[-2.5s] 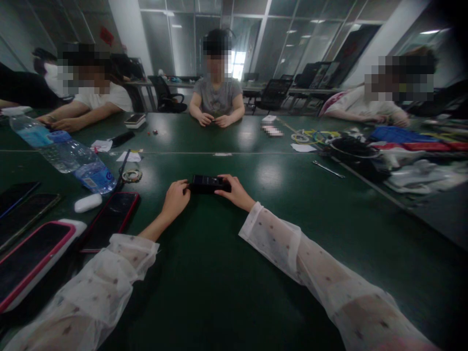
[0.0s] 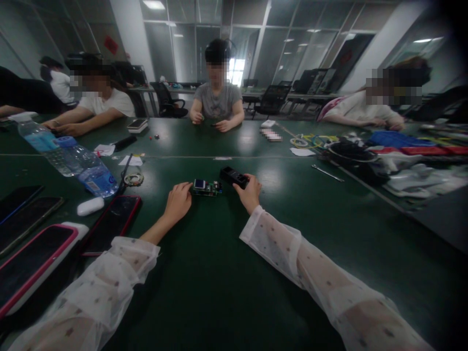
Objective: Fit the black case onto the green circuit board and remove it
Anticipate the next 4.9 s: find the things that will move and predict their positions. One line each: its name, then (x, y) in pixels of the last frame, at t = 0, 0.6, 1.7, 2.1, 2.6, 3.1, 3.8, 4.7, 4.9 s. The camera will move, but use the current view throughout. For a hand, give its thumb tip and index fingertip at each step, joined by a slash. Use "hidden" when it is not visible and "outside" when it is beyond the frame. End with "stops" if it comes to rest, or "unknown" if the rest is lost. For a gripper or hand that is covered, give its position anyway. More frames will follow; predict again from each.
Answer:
black plastic case: (235, 177) (234, 178) (221, 174) (212, 181) (210, 183) (210, 185) stops
right hand: (236, 184)/(244, 176) (234, 183)/(244, 176) (226, 183)/(233, 169) (220, 190)/(223, 174) (218, 191)/(221, 175) (217, 193)/(220, 178) (215, 200)/(220, 185) stops

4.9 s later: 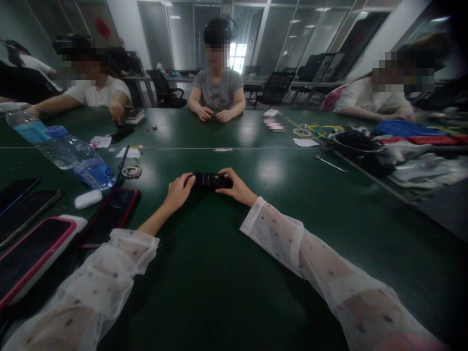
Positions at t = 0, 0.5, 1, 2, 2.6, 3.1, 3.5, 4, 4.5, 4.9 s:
black plastic case: (211, 180) (211, 181) (210, 181) (210, 181) (210, 177) (212, 178) (215, 178) (221, 170) (231, 170) (239, 170)
left hand: (193, 177)/(193, 174) (193, 177)/(193, 174) (193, 177)/(193, 172) (192, 178)/(194, 173) (192, 177)/(193, 176) (196, 180)/(194, 176) (200, 186)/(195, 176) stops
right hand: (217, 191)/(219, 175) (217, 191)/(219, 174) (218, 189)/(218, 175) (219, 187)/(218, 174) (218, 181)/(217, 175) (217, 187)/(217, 167) (218, 187)/(219, 173) (223, 178)/(229, 167) unknown

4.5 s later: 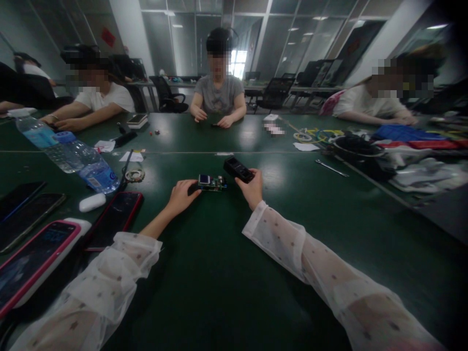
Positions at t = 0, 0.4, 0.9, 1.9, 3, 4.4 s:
black plastic case: (233, 174) (240, 174) (240, 174) (229, 167) (212, 182) (212, 188)

